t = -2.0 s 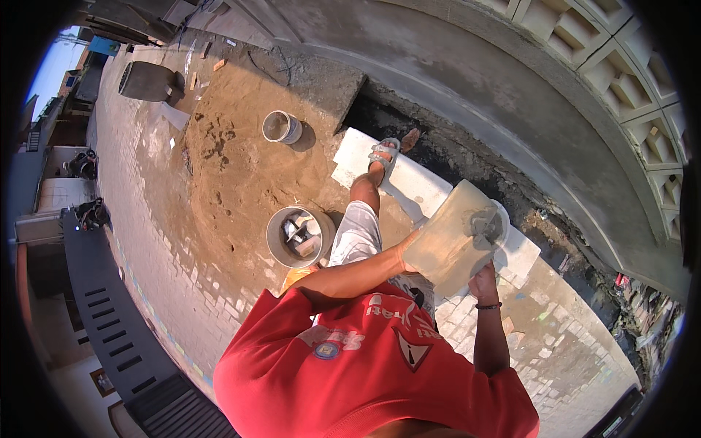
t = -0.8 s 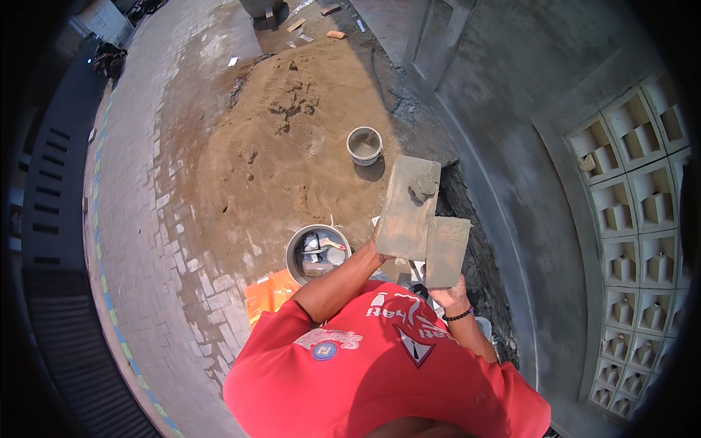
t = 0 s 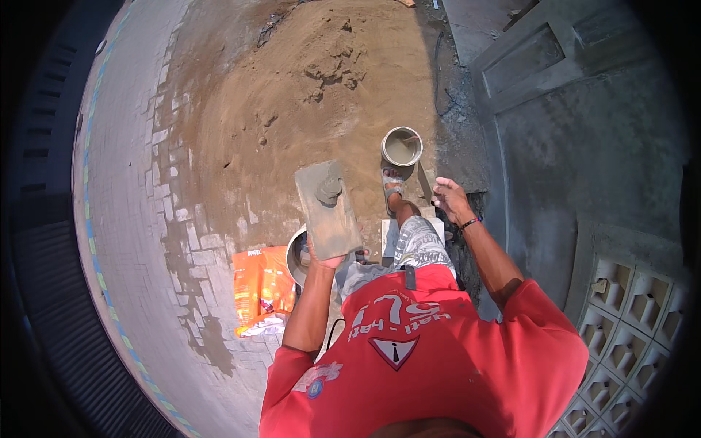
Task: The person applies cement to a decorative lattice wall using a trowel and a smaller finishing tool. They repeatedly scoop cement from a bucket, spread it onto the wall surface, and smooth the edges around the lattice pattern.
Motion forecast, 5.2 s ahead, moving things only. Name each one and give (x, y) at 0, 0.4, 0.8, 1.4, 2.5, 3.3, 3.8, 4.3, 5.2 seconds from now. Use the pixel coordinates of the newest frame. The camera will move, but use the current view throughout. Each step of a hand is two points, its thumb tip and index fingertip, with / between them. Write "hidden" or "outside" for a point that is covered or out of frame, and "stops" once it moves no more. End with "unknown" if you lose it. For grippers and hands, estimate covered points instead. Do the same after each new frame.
large rectangular plastering float: (328, 210) (326, 170) (338, 178) (384, 69) (433, 6) (549, 27) (581, 62) (605, 123) (608, 181)
small flat finishing trowel: (424, 183) (396, 157) (392, 162) (449, 166) (454, 168) (462, 168) (514, 128) (647, 115) (647, 181)
left hand: (312, 218)/(331, 207) (310, 170)/(329, 162) (322, 176)/(339, 170) (373, 68)/(392, 65) outside/(451, 6) (546, 17)/(556, 32) (576, 46)/(579, 62) (604, 109)/(604, 125) (614, 162)/(602, 185)
right hand: (435, 190)/(435, 183) (402, 158)/(403, 156) (392, 158)/(393, 159) (459, 168)/(455, 165) (451, 175)/(458, 167) (462, 168)/(460, 173) (512, 131)/(516, 143) (646, 109)/(656, 130) (648, 181)/(651, 192)

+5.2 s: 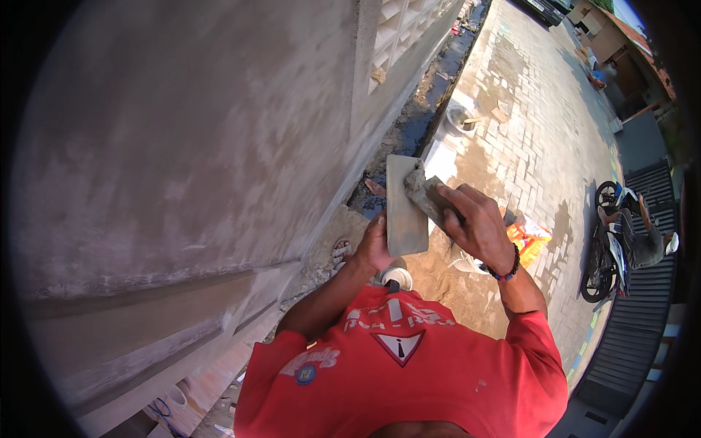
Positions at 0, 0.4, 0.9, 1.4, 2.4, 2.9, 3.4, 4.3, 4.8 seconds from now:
large rectangular plastering float: (406, 206) (403, 168) (398, 155) (390, 159) (375, 145) (391, 149) (395, 145) (397, 144) (400, 148)
small flat finishing trowel: (432, 199) (452, 190) (484, 64) hidden hidden hidden hidden hidden hidden
left hand: (381, 211)/(409, 205) (380, 173)/(406, 170) (373, 161)/(399, 154) (369, 165)/(391, 160) (351, 154)/(373, 148) (369, 155)/(389, 151) (374, 150)/(394, 145) (377, 148)/(399, 144) (377, 153)/(400, 150)
right hand: (456, 213)/(444, 190) (468, 191)/(453, 175) (499, 75)/(490, 45) unknown

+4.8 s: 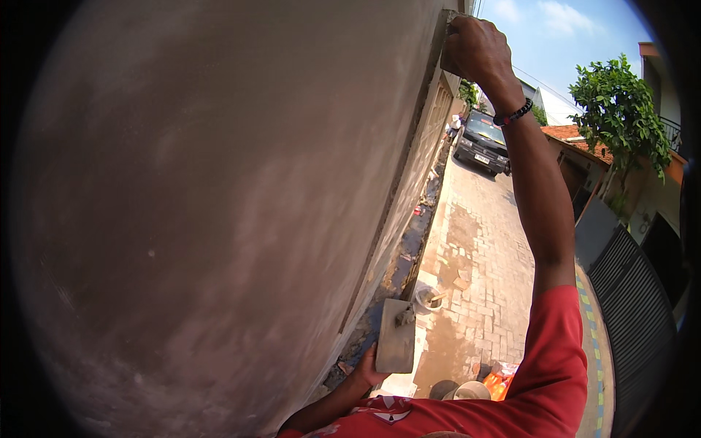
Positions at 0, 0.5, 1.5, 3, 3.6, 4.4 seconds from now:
small flat finishing trowel: (449, 51) (417, 123) (450, 105) (438, 68) (423, 140) (441, 59)
left hand: (377, 342)/(396, 338) (372, 345)/(390, 344) (365, 347)/(383, 345) (379, 347)/(397, 346) (386, 349)/(403, 349) (376, 349)/(395, 347)
right hand: (454, 39)/(455, 35) (431, 119)/(427, 114) (454, 108)/(456, 87) (439, 46)/(444, 47) (432, 119)/(433, 106) (440, 31)/(445, 31)

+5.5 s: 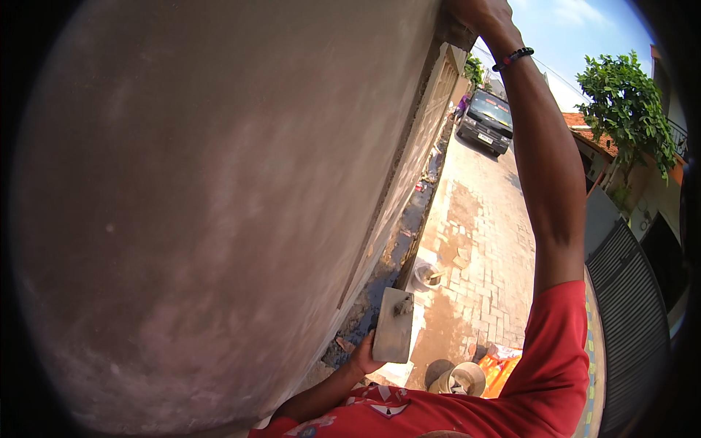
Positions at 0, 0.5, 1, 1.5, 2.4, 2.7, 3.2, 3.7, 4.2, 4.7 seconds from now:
small flat finishing trowel: (456, 32) (431, 129) (452, 52) (458, 92) (406, 142) (455, 112) (434, 109) (433, 92) (441, 122) (417, 122)
right hand: outside (444, 107)/(443, 89) (457, 56)/(455, 35) (467, 88)/(468, 67) (414, 128)/(422, 117) (458, 106)/(458, 82) (440, 102)/(434, 84) (443, 91)/(440, 72) (453, 112)/(454, 88) (426, 106)/(427, 90)

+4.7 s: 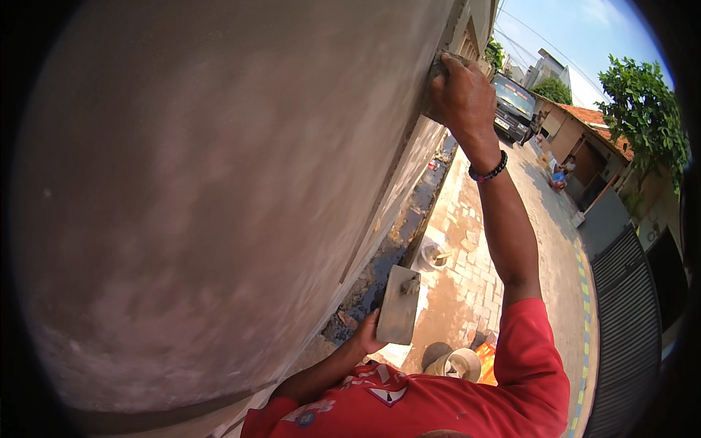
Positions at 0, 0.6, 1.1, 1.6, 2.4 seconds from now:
small flat finishing trowel: (434, 93) (461, 31) (416, 118) (480, 3) (424, 111)
right hand: (445, 77)/(447, 61) (473, 4)/(476, 4) (425, 101)/(430, 94) outside (435, 90)/(439, 88)

